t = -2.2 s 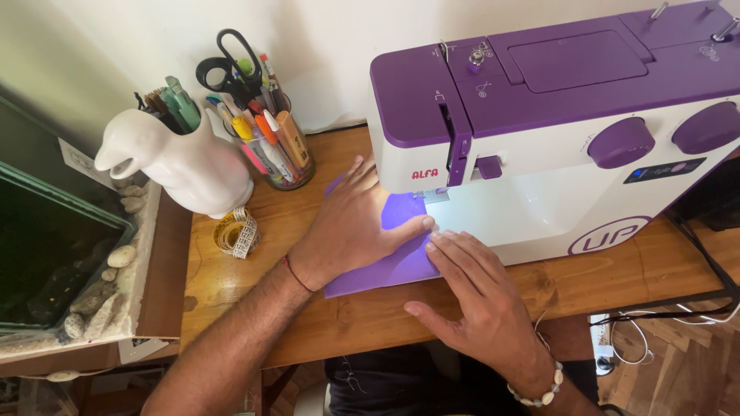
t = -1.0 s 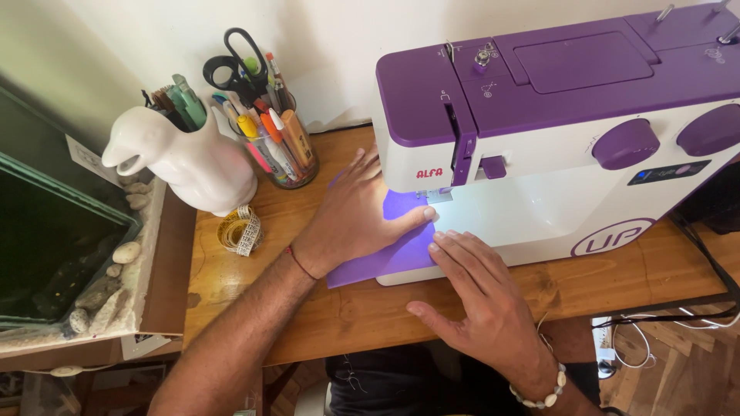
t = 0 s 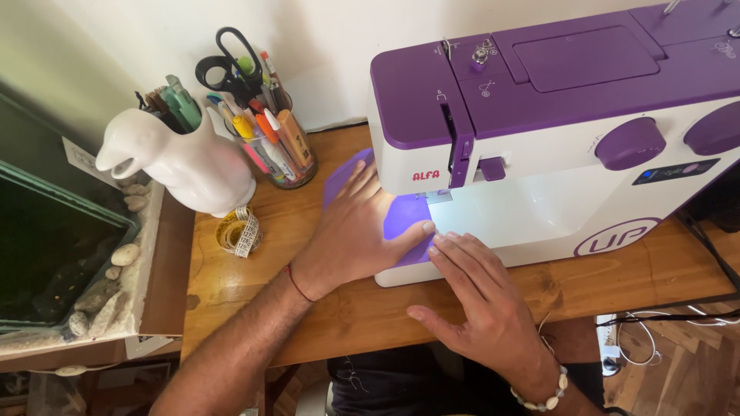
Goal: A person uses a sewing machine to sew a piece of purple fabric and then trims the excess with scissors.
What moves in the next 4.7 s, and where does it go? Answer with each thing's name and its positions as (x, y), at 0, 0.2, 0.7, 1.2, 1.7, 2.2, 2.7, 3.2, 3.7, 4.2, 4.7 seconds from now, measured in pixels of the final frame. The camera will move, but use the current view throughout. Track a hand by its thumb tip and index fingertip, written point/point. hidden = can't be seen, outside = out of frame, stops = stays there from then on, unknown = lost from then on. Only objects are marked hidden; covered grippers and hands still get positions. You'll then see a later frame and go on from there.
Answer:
purple fabric piece: (378, 211) (381, 211) (383, 207) (382, 205) (382, 203) (384, 200) (382, 197) (380, 196) (378, 194) stops
left hand: (431, 227)/(422, 180) (433, 228)/(426, 173) (439, 226)/(427, 181) (436, 224)/(427, 172) (438, 230)/(423, 163) (439, 240)/(421, 152) (414, 209)/(420, 161) (415, 220)/(415, 159) (412, 215)/(415, 147) stops
right hand: (406, 309)/(431, 252) (424, 310)/(448, 255) (462, 245)/(462, 239) (456, 244)/(457, 237) (468, 234)/(458, 226) (457, 246)/(453, 245) (447, 243)/(443, 237) (448, 242)/(441, 239) (447, 239)/(440, 238) (455, 239)/(437, 231) (460, 240)/(436, 226)

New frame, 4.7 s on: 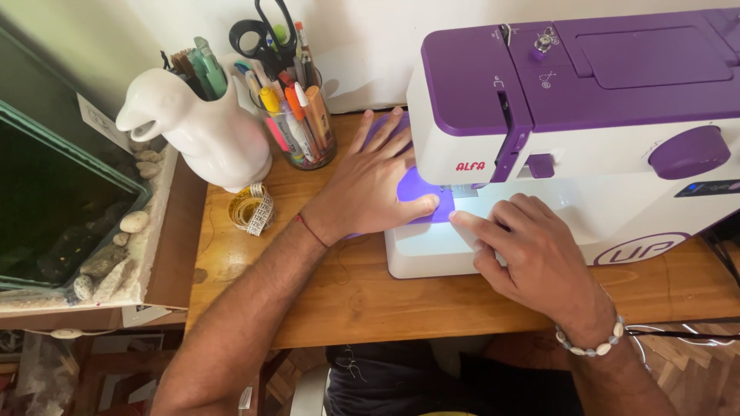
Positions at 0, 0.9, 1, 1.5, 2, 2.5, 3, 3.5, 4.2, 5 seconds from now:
purple fabric piece: (400, 176) (394, 169) (393, 168) (390, 162) (389, 158) (389, 156) (388, 156) (386, 155) (378, 155) (378, 155)
left hand: (435, 200)/(444, 142) (423, 199)/(437, 154) (422, 198)/(433, 155) (418, 194)/(422, 166) (413, 189)/(423, 156) (409, 182)/(422, 153) (409, 180)/(419, 151) (407, 176)/(416, 148) (387, 25)/(425, 35) (395, 23)/(466, 35)
right hand: (482, 235)/(459, 219) (478, 245)/(453, 211) (479, 245)/(453, 209) (478, 244)/(451, 205) (477, 239)/(451, 202) (480, 240)/(451, 200) (478, 238)/(452, 197) (471, 241)/(450, 197) (466, 238)/(447, 192) (469, 234)/(450, 194)

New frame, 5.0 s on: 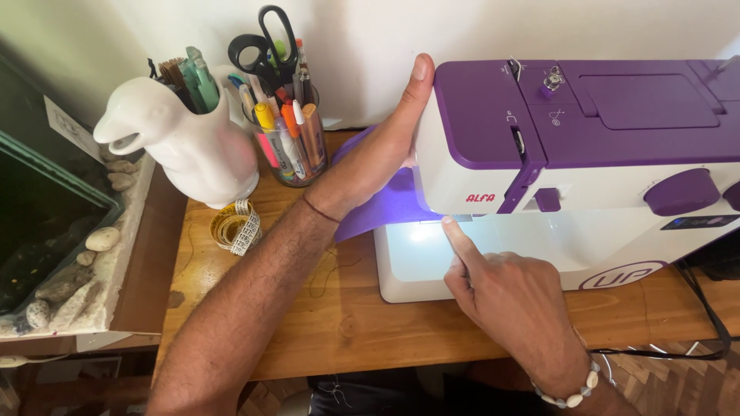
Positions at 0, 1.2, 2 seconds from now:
right hand: (467, 262)/(449, 221) (465, 262)/(456, 235) (464, 261)/(456, 233)

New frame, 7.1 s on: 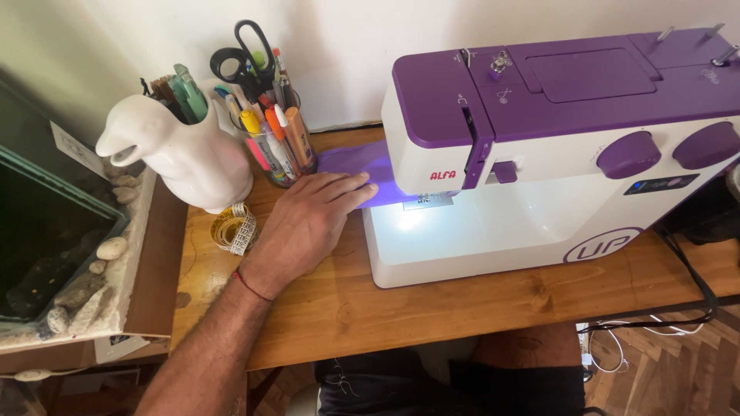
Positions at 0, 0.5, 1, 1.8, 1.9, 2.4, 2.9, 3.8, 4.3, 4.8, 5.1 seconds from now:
purple fabric piece: (361, 177) (365, 183) (369, 202) (372, 179) (371, 180) (389, 219) (429, 274) (408, 267) (421, 276) (416, 270) (421, 269)
left hand: (343, 205)/(374, 192) (331, 205)/(356, 195) (325, 231)/(337, 227) (312, 205)/(329, 200) (312, 206)/(330, 201) (351, 261)/(357, 258) (485, 336)/(484, 322) (453, 328)/(450, 323) (462, 341)/(463, 329) (467, 342)/(466, 325) (479, 331)/(475, 325)

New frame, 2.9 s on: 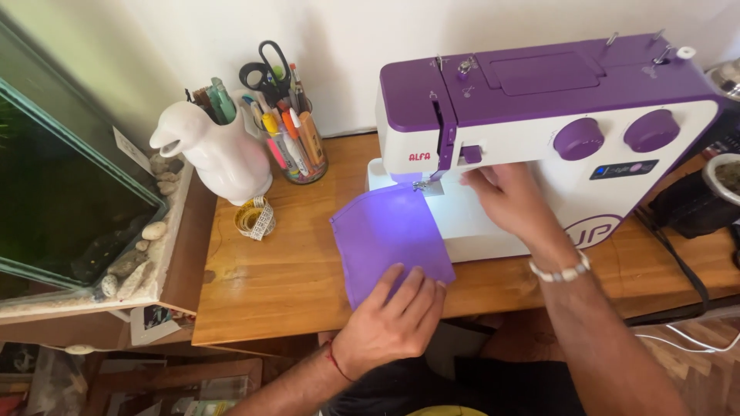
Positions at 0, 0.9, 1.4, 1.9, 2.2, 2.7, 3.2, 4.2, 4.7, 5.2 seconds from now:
purple fabric piece: (391, 244) (377, 241) (387, 249) (385, 245) (389, 244) (388, 244) (382, 241) (386, 243) (376, 240) (387, 235)
left hand: (436, 296)/(437, 286) (414, 293)/(411, 289) (421, 304)/(423, 294) (423, 303)/(423, 290) (432, 293)/(429, 288) (433, 294)/(433, 289) (431, 285)/(429, 289) (429, 295)/(424, 283) (412, 256)/(401, 210) (411, 252)/(414, 208)
right hand: (466, 168)/(452, 158) (449, 172)/(443, 173) (442, 279)/(434, 285) (446, 277)/(434, 281) (440, 289)/(435, 279) (436, 287)/(435, 277) (438, 279)/(433, 275) (438, 279)/(429, 281) (425, 279)/(418, 286) (432, 277)/(427, 289)

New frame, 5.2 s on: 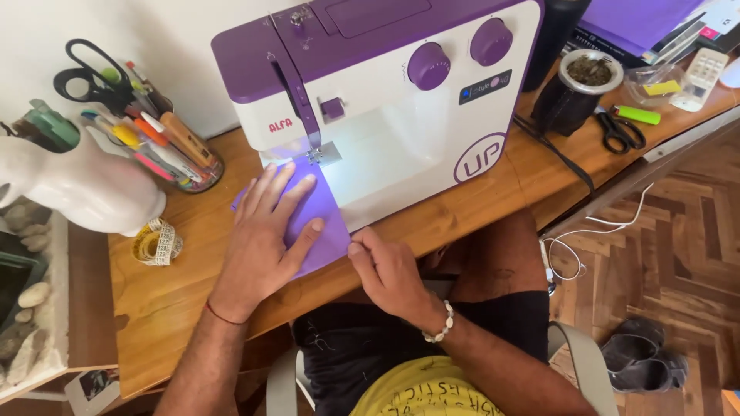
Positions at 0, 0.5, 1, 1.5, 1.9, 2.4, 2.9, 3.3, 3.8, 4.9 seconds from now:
purple fabric piece: (296, 217) (291, 222) (289, 224) (288, 224) (287, 220) (285, 219) (287, 215) (286, 211) (278, 209) (274, 196)
left hand: (323, 226)/(314, 182) (320, 227)/(309, 183) (318, 225)/(306, 183) (317, 224)/(305, 182) (315, 221)/(304, 180) (313, 217)/(303, 176) (316, 215)/(297, 169) (315, 211)/(295, 167) (311, 205)/(292, 166) (321, 178)/(294, 151)
right hand: (354, 244)/(354, 257) (357, 244)/(352, 260) (356, 244)/(352, 261) (355, 242)/(351, 260) (354, 240)/(349, 258) (352, 235)/(347, 250) (353, 231)/(346, 246) (349, 228)/(344, 233) (332, 242)/(325, 220) (327, 238)/(324, 207)

